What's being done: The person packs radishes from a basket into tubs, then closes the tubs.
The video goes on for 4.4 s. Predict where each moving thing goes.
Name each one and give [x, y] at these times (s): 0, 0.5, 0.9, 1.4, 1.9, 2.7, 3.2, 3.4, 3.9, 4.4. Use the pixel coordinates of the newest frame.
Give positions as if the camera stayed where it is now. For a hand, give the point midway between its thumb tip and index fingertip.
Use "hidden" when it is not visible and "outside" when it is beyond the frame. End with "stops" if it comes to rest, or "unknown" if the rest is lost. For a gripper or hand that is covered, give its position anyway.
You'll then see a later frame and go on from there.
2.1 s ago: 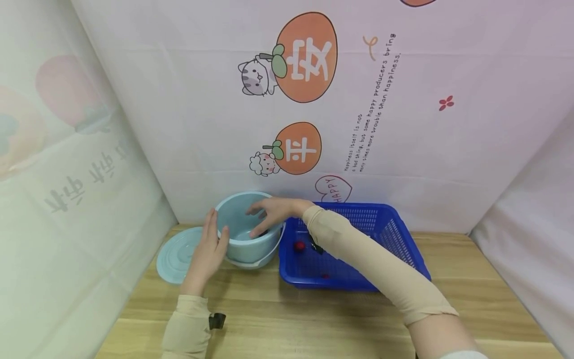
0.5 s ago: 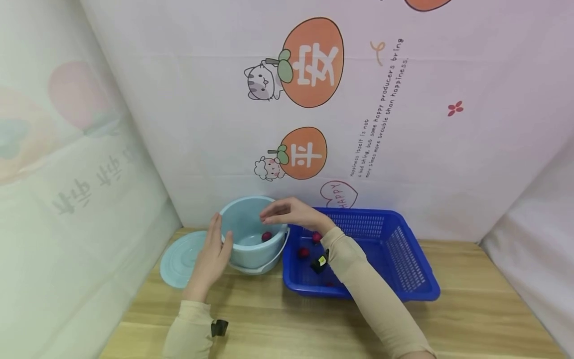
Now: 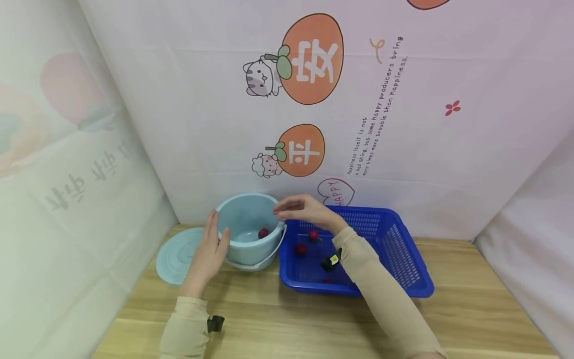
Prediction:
small red radish: [300, 249] [300, 249] [300, 249] [300, 249] [300, 248] [298, 240] [304, 209] [313, 196] [304, 200] [274, 204]
right hand: [284, 213] [325, 209] [318, 219] [304, 244] [303, 251] [301, 242] [309, 209] [317, 196] [309, 201] [279, 203]

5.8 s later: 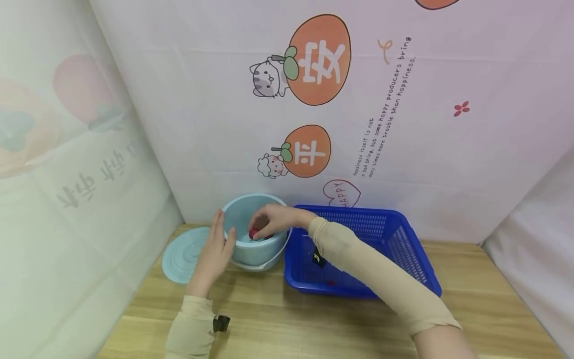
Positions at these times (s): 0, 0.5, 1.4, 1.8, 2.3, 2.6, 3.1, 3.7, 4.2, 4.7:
small red radish: [319, 235] [319, 235] [319, 235] [319, 235] [319, 235] [319, 235] [319, 235] [320, 237] [321, 235] [334, 196]
right hand: [257, 234] [262, 229] [263, 221] [295, 213] [341, 210] [335, 217] [321, 231] [322, 242] [323, 240] [338, 197]

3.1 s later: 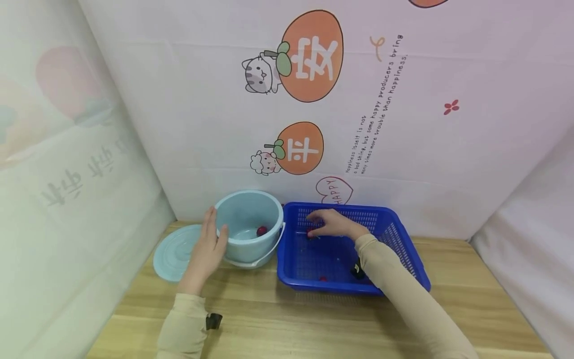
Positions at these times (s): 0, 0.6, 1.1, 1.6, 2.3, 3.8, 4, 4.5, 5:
small red radish: [311, 232] [313, 234] [314, 232] [326, 193] [315, 195] [257, 215] hidden hidden hidden
right hand: [314, 228] [315, 239] [316, 237] [330, 194] [318, 195] [262, 212] [261, 210] [260, 211] [273, 207]

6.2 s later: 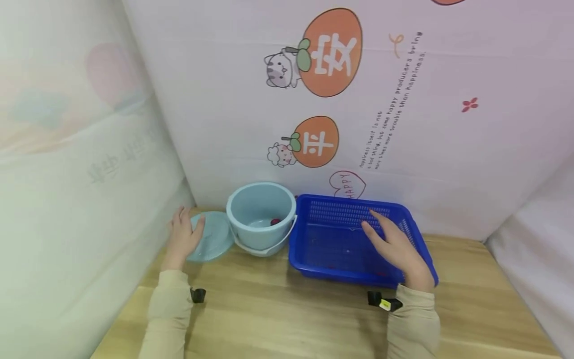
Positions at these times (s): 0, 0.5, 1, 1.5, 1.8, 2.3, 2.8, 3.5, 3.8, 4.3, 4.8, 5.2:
light blue round tub lid: [207, 236] [205, 235] [207, 239] [208, 263] [218, 283] [243, 321] [264, 325] [280, 325] [282, 324] [284, 317] [273, 314] [280, 270]
left hand: [204, 213] [202, 226] [198, 232] [190, 253] [196, 274] [222, 308] [245, 313] [259, 312] [257, 310] [259, 308] [245, 301] [237, 257]
right hand: [372, 217] [369, 224] [375, 229] [373, 231] [360, 232] [322, 260] [308, 307] [299, 318] [301, 309] [300, 306] [294, 305] [299, 261]

